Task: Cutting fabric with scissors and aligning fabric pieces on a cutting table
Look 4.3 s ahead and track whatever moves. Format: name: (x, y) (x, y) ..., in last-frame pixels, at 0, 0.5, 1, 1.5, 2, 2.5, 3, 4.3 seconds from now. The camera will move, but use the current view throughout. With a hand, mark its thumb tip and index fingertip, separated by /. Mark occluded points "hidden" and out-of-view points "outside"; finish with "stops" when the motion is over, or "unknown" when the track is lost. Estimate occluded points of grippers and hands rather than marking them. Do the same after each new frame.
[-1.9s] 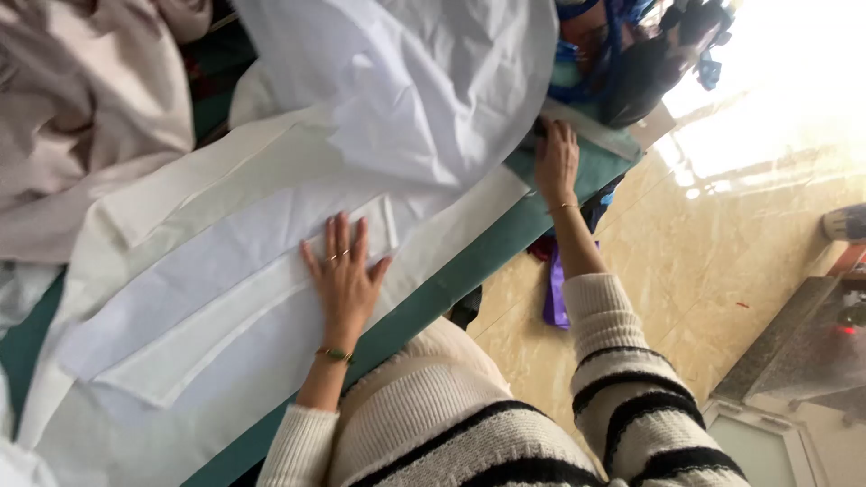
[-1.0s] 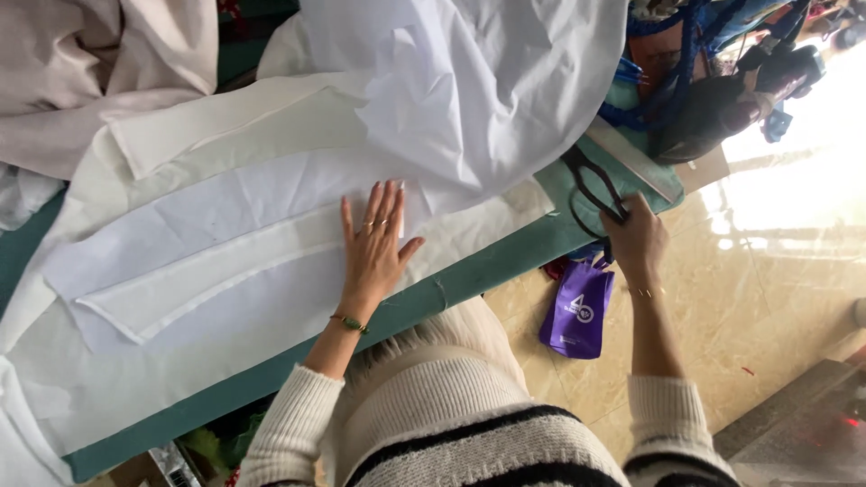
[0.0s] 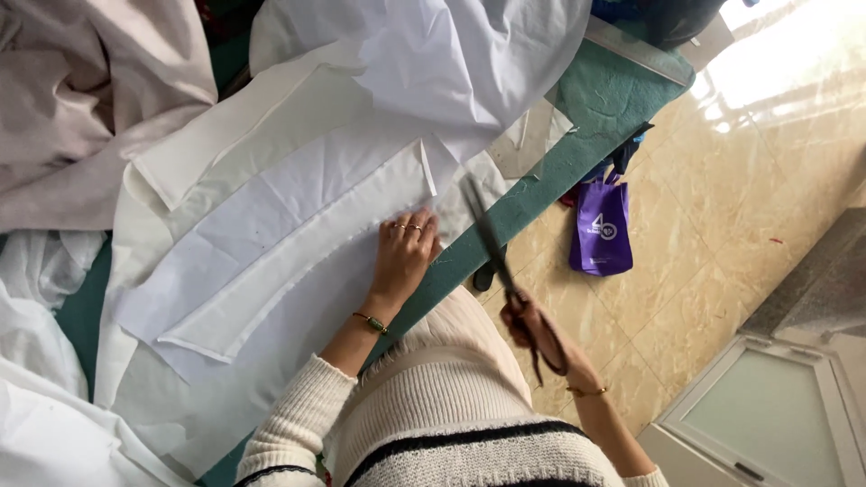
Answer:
large black tailor's scissors: (511, 288) (465, 266) (458, 256) (456, 252) (449, 238) (446, 230) (450, 229) (501, 163)
left hand: (439, 237)/(435, 221) (436, 221)/(422, 207) (432, 220)/(423, 208) (428, 216)/(423, 209) (426, 217)/(423, 209) (426, 217)/(423, 208) (427, 216)/(424, 208) (446, 221)/(431, 205)
right hand: (525, 307)/(501, 289) (476, 286)/(456, 264) (465, 279)/(447, 265) (459, 273)/(443, 268) (448, 254)/(436, 255) (446, 244)/(431, 249) (449, 245)/(437, 252) (533, 146)/(505, 163)

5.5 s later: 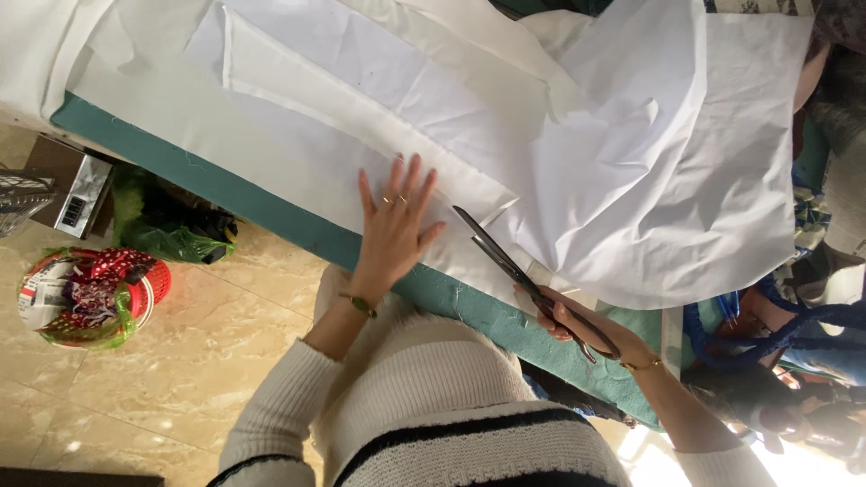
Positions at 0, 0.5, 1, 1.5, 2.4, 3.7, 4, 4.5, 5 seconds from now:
large black tailor's scissors: (525, 281) (523, 278) (523, 276) (508, 258) (495, 236) (461, 200) (446, 192) (429, 176) (411, 163)
left hand: (443, 214)/(436, 168) (467, 275)/(463, 236) (466, 272)/(464, 234) (463, 271)/(464, 232) (460, 269)/(460, 231) stops
right hand: (554, 300)/(518, 293) (550, 297)/(514, 285) (539, 294)/(512, 289) (522, 275)/(506, 279) (506, 248)/(505, 263) (474, 211)/(483, 231) (460, 197)/(468, 219) (441, 184)/(460, 203) (424, 171)/(447, 189)

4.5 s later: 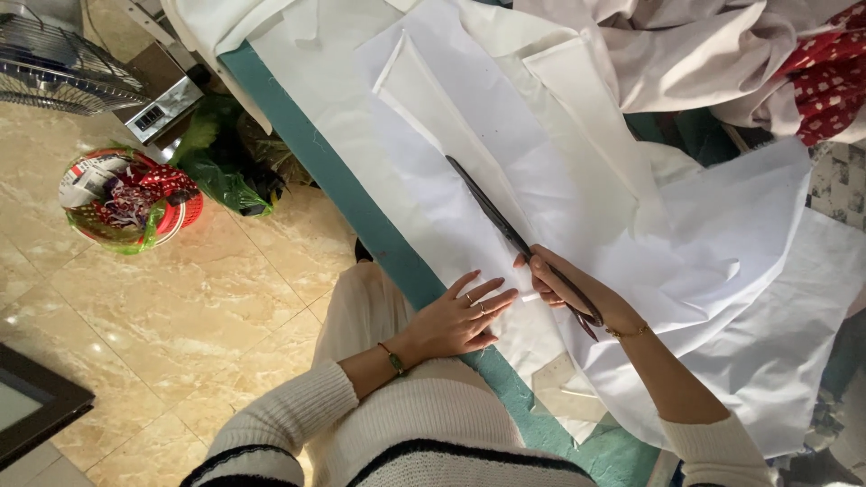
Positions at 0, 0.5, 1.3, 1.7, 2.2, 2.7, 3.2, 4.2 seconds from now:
large black tailor's scissors: (518, 242) (508, 225) (487, 195) (481, 184) (466, 169) (457, 159) (446, 151) (359, 205)
left hand: (500, 332)/(515, 299) (499, 334)/(516, 297) (497, 335)/(511, 298) (497, 333)/(511, 297) (497, 333)/(509, 295) (497, 334)/(509, 297) (498, 335)/(509, 298) (392, 105)/(411, 31)
right hand: (528, 254)/(533, 276) (519, 237)/(528, 259) (497, 204)/(505, 223) (490, 195)/(503, 214) (472, 177)/(489, 197) (459, 167)/(474, 183) (445, 159)/(462, 173) (364, 235)/(337, 221)

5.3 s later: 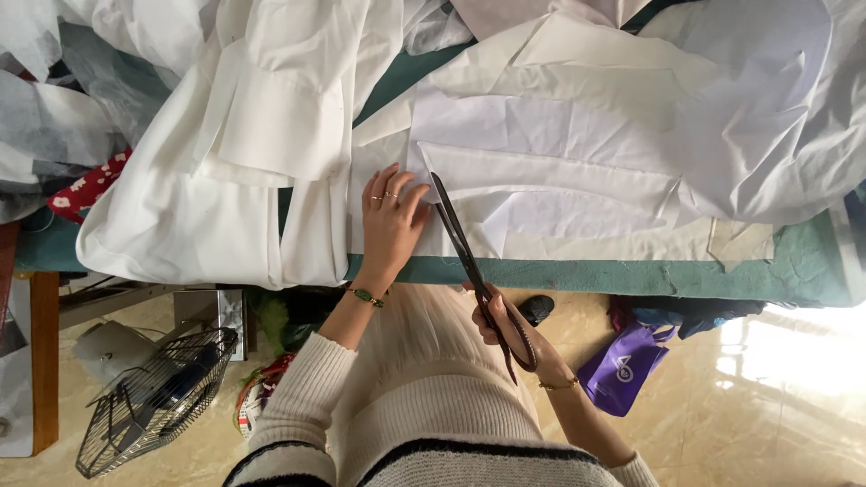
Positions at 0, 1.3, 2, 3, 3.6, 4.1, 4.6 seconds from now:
large black tailor's scissors: (475, 277) (466, 265) (461, 245) (463, 251) (463, 247) (459, 244) (456, 242)
left hand: (426, 203)/(426, 188) (419, 199)/(424, 203) (422, 200)/(424, 203) (413, 122)/(418, 118) (415, 140)/(418, 133) (415, 137)/(418, 130) (406, 152)/(415, 134)
right hand: (496, 294)/(470, 284) (474, 280)/(455, 276) (468, 258)/(451, 265) (473, 264)/(457, 269) (466, 252)/(470, 286) (466, 253)/(452, 268) (466, 253)/(446, 260)

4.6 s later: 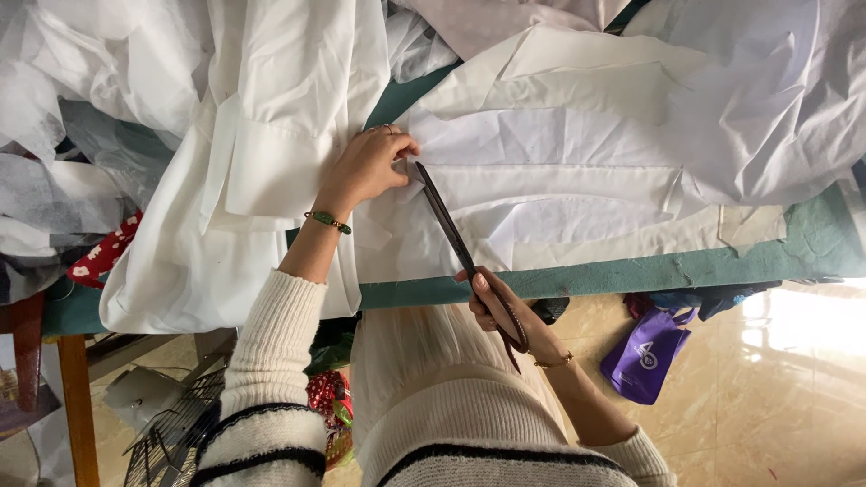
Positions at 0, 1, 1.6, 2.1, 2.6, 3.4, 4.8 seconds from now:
large black tailor's scissors: (465, 262) (469, 265) (678, 294) (767, 240) (792, 198) (771, 169) (775, 170)
left hand: (406, 178)/(413, 159) (403, 186)/(413, 156) (556, 236)/(569, 195) (690, 221)/(689, 187) (697, 204)/(684, 180) (693, 204)/(693, 174) (696, 198)/(688, 169)
right hand: (477, 273)/(458, 281) (478, 268)/(484, 300) (697, 311)/(663, 302) (798, 246)/(747, 254) (828, 198)/(784, 221) (818, 175)/(759, 176) (816, 170)/(769, 185)

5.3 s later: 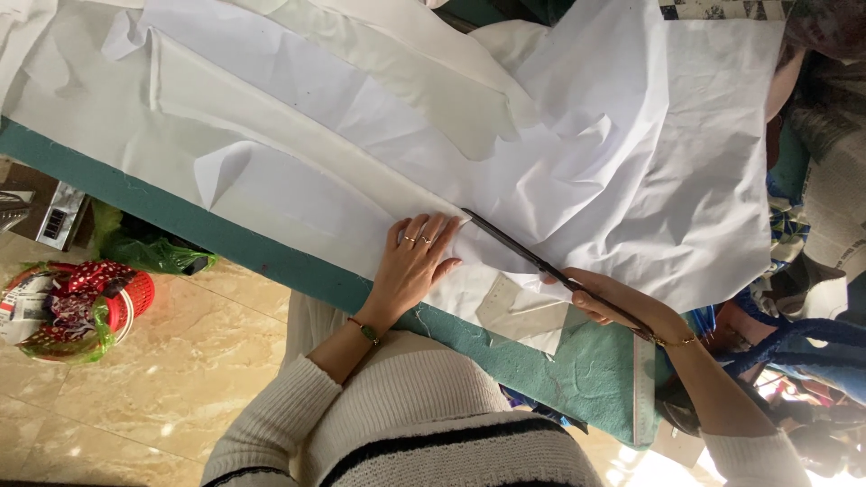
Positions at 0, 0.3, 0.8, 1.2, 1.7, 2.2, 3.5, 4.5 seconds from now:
large black tailor's scissors: (551, 271) (548, 264) (534, 253) (535, 249) (524, 243) (518, 242) (492, 234) (476, 220)
left hand: (459, 257)/(456, 221) (458, 257)/(454, 220) (457, 258)/(453, 219) (458, 259)/(452, 221) (457, 258)/(452, 220) (456, 258)/(451, 221) (425, 233)/(419, 197) (372, 199)/(354, 159)
right hand: (570, 291)/(543, 282) (573, 288)/(550, 285) (562, 275)/(543, 274) (558, 277)/(544, 267) (545, 272)/(536, 262) (527, 266)/(538, 270) (513, 256)/(525, 278) (486, 240)/(497, 251)

